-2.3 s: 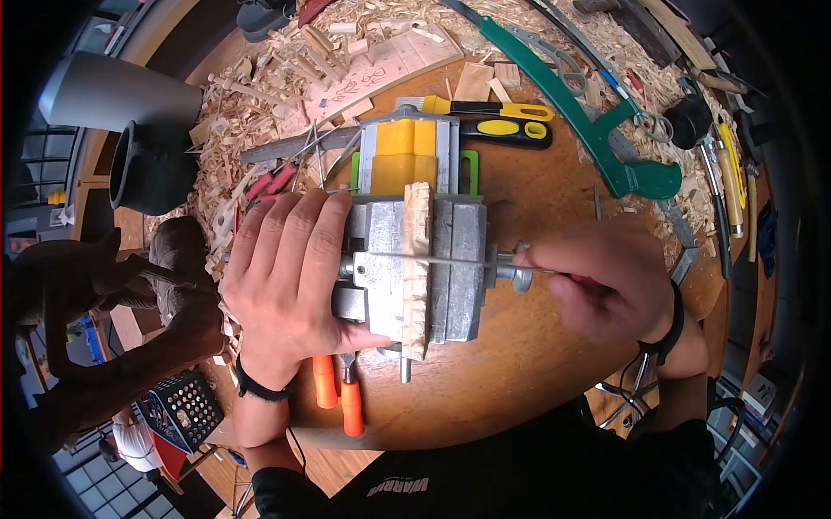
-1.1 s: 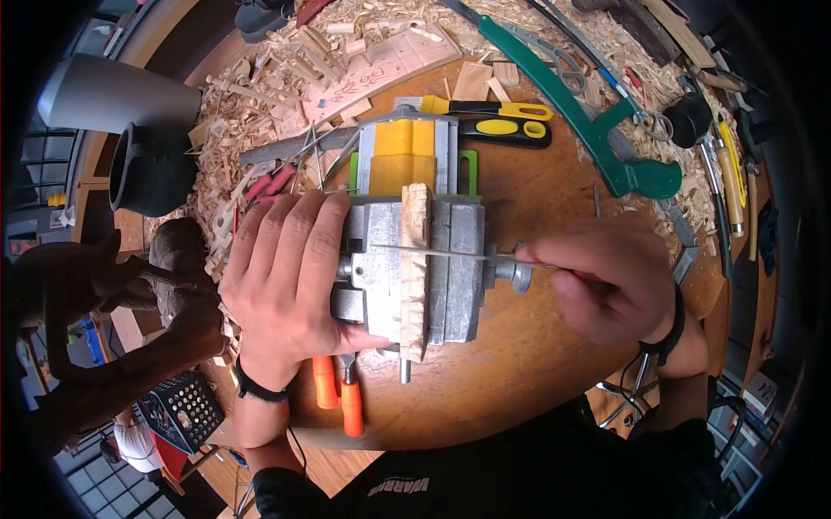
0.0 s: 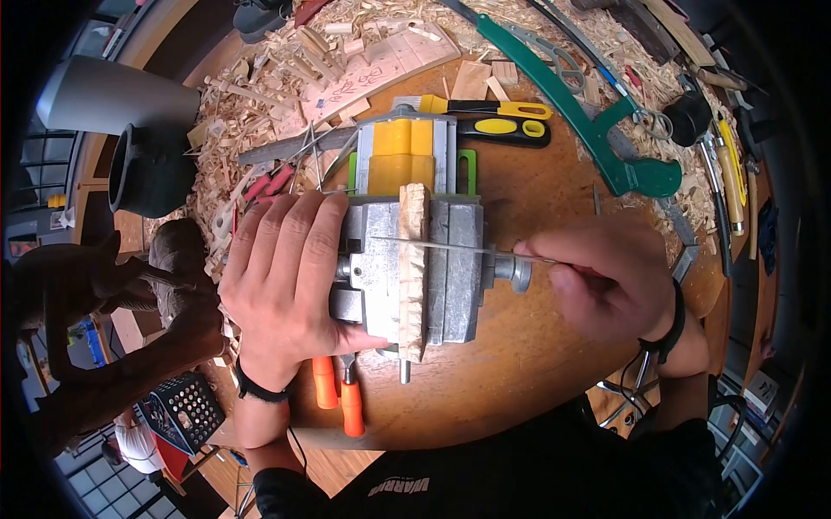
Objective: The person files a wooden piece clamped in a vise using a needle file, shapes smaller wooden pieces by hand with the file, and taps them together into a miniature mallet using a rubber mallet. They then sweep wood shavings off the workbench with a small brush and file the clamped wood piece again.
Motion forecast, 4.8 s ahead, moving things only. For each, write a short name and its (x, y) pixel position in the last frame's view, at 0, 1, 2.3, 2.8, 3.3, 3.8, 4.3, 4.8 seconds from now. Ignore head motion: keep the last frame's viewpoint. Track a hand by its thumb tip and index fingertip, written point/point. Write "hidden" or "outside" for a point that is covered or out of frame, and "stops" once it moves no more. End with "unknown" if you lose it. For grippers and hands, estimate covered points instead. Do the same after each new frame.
needle file with red and black handle: (496, 253) (520, 258) (543, 245) (545, 250) (543, 249) (543, 248) (542, 245) (545, 252)
right hand: (547, 264)/(528, 250) (576, 262)/(563, 257) (595, 250)/(586, 252) stops

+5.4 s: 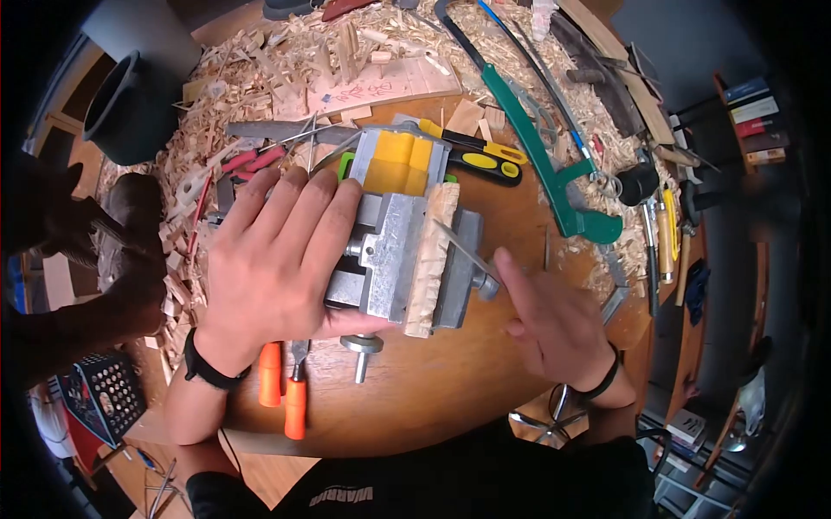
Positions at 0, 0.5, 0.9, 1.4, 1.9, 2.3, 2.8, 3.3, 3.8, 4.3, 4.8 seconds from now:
needle file with red and black handle: (492, 275) (486, 262) (475, 264) (488, 283) (454, 255) (460, 260) (474, 268) (483, 263) (479, 267) (492, 282) (476, 261)
right hand: (506, 309)/(493, 247) (510, 295)/(489, 239) (519, 299)/(484, 246) (525, 300)/(495, 256) (507, 284)/(480, 236) (518, 287)/(489, 245) (528, 293)/(495, 249) (537, 281)/(506, 244) (544, 296)/(498, 251) (516, 307)/(495, 274) (515, 319)/(470, 279)

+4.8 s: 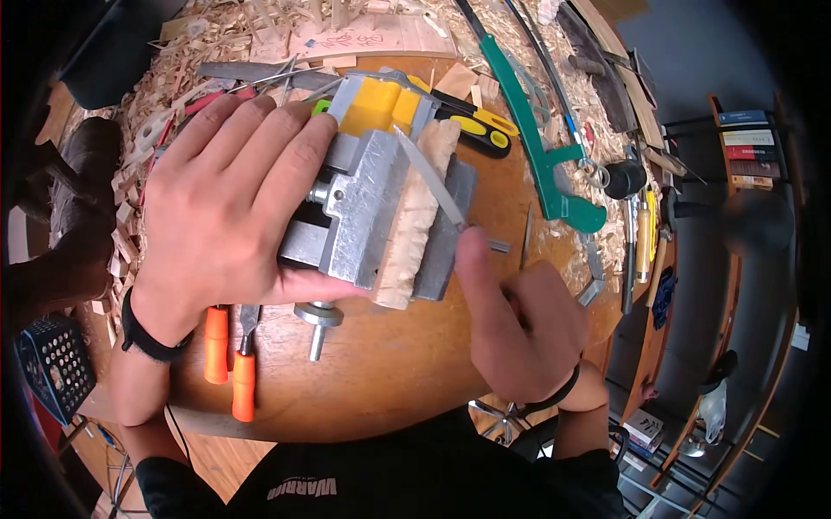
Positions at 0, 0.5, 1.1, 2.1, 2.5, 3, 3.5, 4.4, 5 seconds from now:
needle file with red and black handle: (462, 227) (515, 268) (487, 236) (471, 237) (453, 211) (471, 241) (459, 231) (472, 247) (472, 238)
right hand: (498, 299)/(457, 245) (500, 314)/(479, 272) (505, 302)/(508, 226) (499, 288)/(469, 251) (496, 268)/(465, 212) (490, 289)/(465, 246) (499, 292)/(464, 247) (497, 298)/(479, 259) (491, 291)/(480, 238)

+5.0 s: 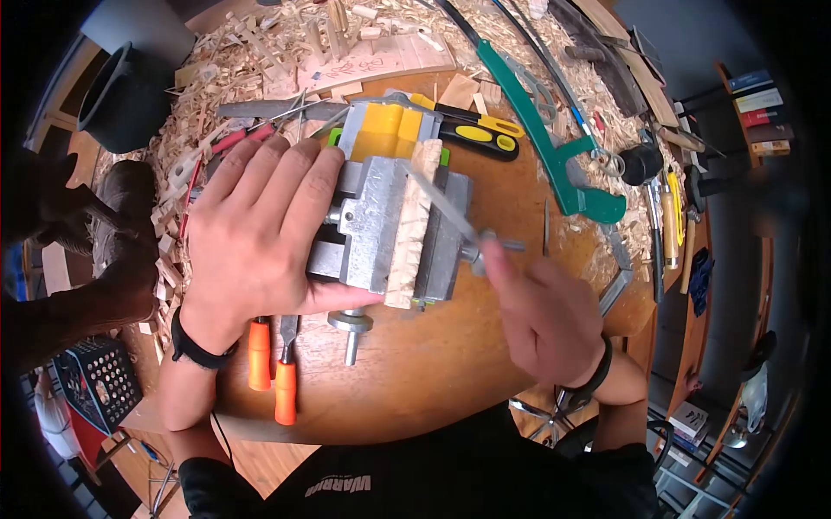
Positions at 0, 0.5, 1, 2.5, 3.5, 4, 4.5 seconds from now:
needle file with red and black handle: (478, 241) (455, 218) (489, 251) (481, 238) (489, 236) (464, 211) (463, 207)
right hand: (505, 290)/(481, 241) (495, 282)/(461, 209) (523, 291)/(482, 253) (504, 290)/(475, 241) (521, 281)/(493, 250) (510, 251)/(473, 217) (511, 248)/(472, 215)

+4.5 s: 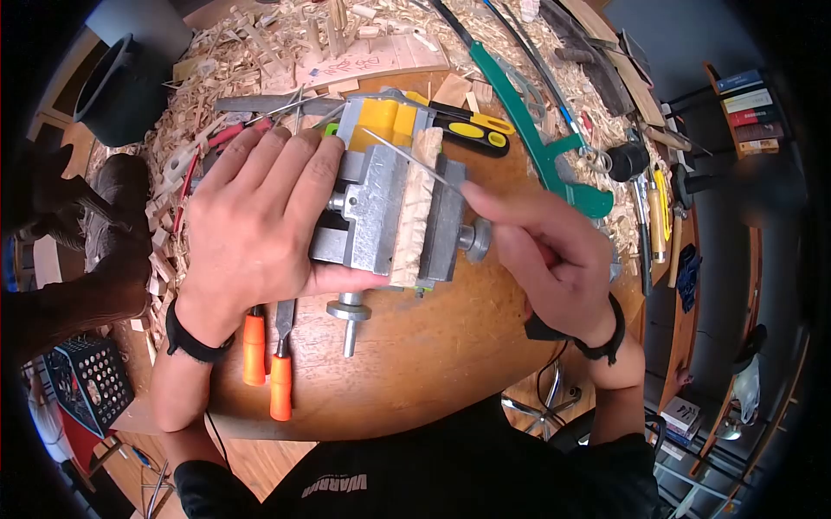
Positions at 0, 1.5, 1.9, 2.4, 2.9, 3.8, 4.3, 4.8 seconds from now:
needle file with red and black handle: (462, 193) (477, 207) (483, 217) (476, 213) (519, 226) (490, 202) (486, 195) (513, 202)
right hand: (508, 232)/(471, 201) (522, 243)/(489, 211) (527, 258)/(499, 228) (529, 250)/(498, 221) (554, 257)/(525, 230) (522, 235)/(492, 210) (516, 226)/(483, 200) (556, 235)/(524, 207)

